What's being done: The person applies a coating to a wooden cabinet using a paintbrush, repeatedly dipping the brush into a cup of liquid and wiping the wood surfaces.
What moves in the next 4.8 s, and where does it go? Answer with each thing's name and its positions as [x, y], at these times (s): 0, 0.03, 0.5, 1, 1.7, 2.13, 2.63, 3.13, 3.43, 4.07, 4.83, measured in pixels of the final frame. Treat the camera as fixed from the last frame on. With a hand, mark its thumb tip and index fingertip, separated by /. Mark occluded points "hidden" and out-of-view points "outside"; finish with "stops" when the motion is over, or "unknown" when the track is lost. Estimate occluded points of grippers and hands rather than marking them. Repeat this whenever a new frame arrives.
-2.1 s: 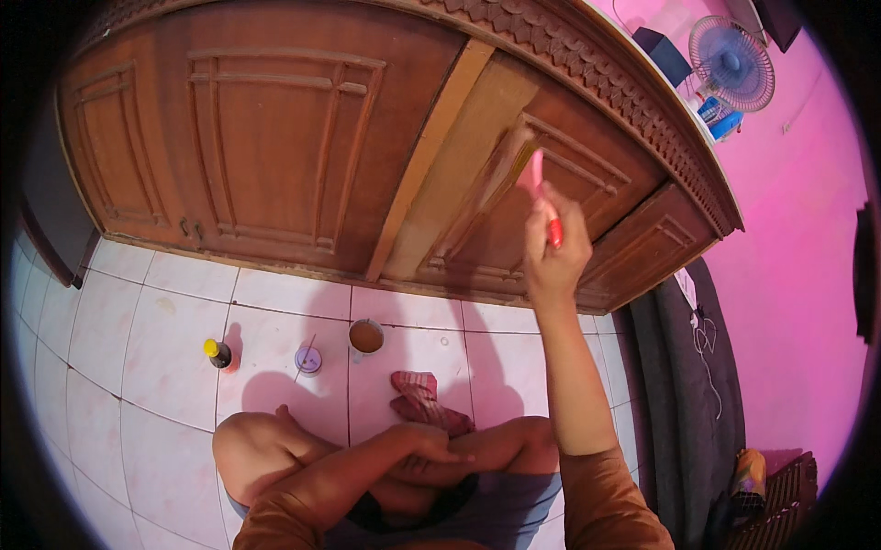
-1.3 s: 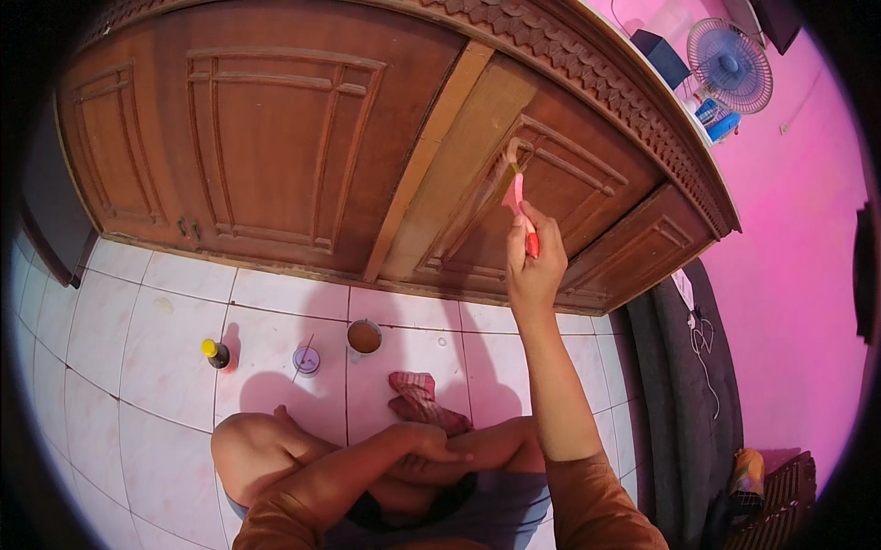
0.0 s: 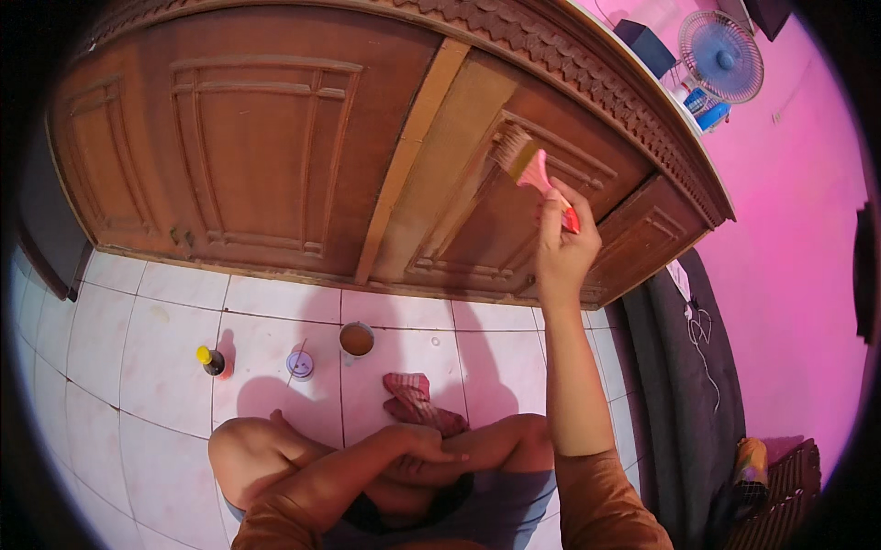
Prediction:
pink paintbrush with red tip: [535, 172] [531, 171] [551, 158] [565, 158] [588, 173] [566, 168] [578, 238] [397, 326] [375, 326] [370, 329] [406, 328]
left hand: [467, 460]/[414, 467] [467, 460]/[414, 467] [468, 460]/[416, 467] [466, 459]/[414, 468] [462, 459]/[413, 469] [454, 457]/[406, 467] [449, 454]/[413, 468] [467, 453]/[424, 471] [474, 455]/[435, 469] [483, 458]/[448, 467] [479, 459]/[448, 467]
right hand: [554, 197]/[552, 188] [552, 196]/[550, 187] [572, 179]/[566, 171] [589, 173]/[580, 166] [601, 197]/[602, 181] [572, 193]/[580, 176] [587, 256]/[585, 247] [411, 321]/[408, 320] [380, 318]/[384, 318] [376, 317]/[379, 318] [437, 319]/[430, 324]

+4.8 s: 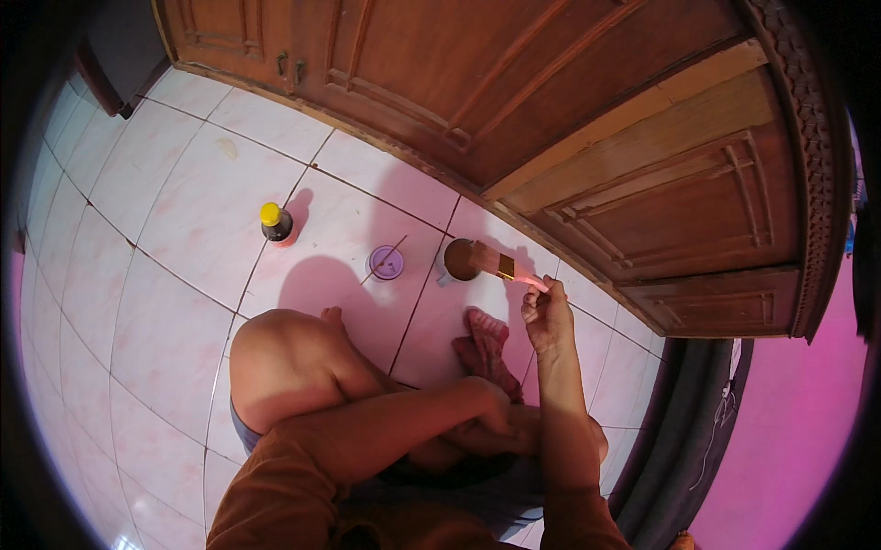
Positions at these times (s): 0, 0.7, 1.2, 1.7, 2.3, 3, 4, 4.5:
pink paintbrush with red tip: [512, 269] [591, 254] [631, 228] [615, 233] [710, 214] [709, 207] [751, 209] [575, 243]
right hand: [548, 277]/[539, 278] [620, 275]/[608, 269] [641, 254]/[642, 243] [625, 257]/[629, 247] [719, 248]/[722, 235] [720, 243]/[725, 231] [760, 253]/[760, 239] [580, 258]/[583, 250]

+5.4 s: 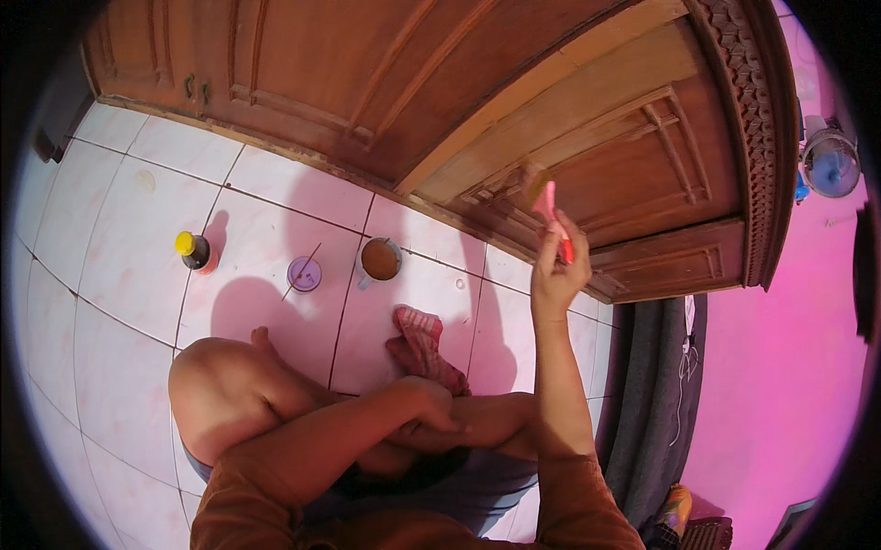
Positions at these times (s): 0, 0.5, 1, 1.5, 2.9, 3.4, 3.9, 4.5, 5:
pink paintbrush with red tip: [546, 206] [488, 224] [482, 226] [492, 220] [491, 215] [578, 178] [699, 139] [494, 231] [517, 197]
right hand: [546, 226]/[550, 216] [488, 237]/[492, 227] [483, 239]/[486, 231] [493, 234]/[496, 226] [492, 248]/[493, 227] [579, 217]/[589, 197] [716, 183]/[716, 154] [501, 245]/[505, 234] [523, 208]/[529, 201]

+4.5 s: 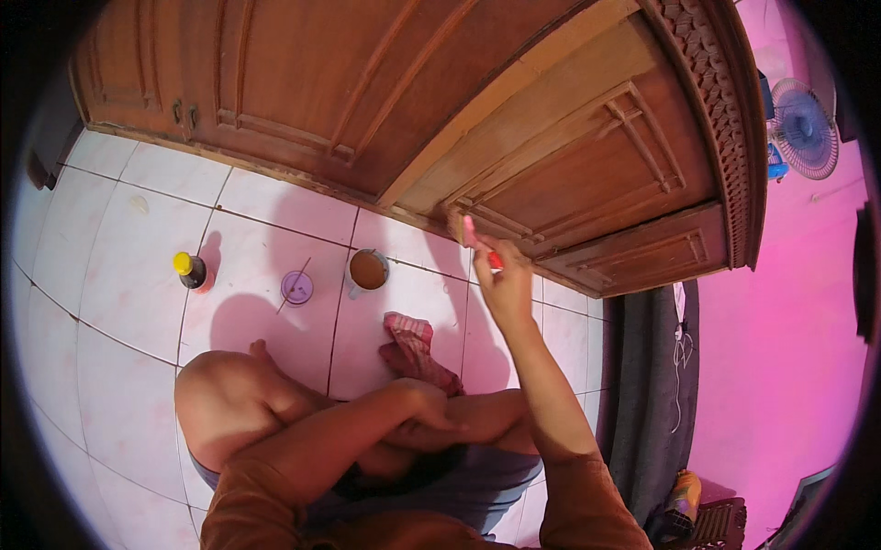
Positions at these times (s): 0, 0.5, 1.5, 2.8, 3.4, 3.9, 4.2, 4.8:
pink paintbrush with red tip: [472, 235] [492, 201] [471, 221] [500, 189] [585, 147] [543, 132] [632, 113] [653, 79]
left hand: [469, 432]/[416, 430] [473, 431]/[412, 431] [462, 431]/[406, 426] stops
right hand: [480, 248]/[483, 237] [498, 211]/[504, 204] [477, 238]/[485, 223] [500, 211]/[502, 191] [591, 187]/[593, 159] [553, 155]/[559, 148] [633, 137]/[633, 122] [671, 93]/[664, 91]

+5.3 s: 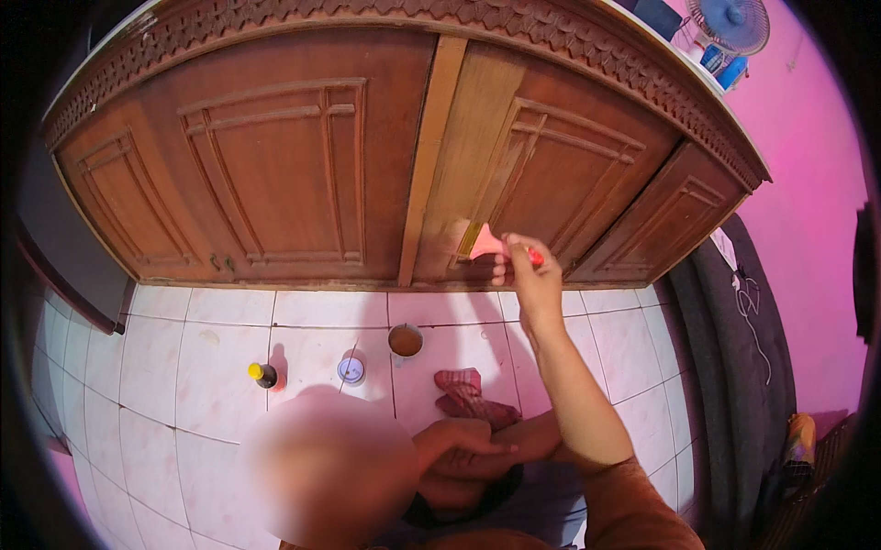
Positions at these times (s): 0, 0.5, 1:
pink paintbrush with red tip: [487, 243] [458, 222] [520, 100]
right hand: [510, 237]/[502, 238] [470, 212]/[485, 227] [537, 82]/[537, 109]

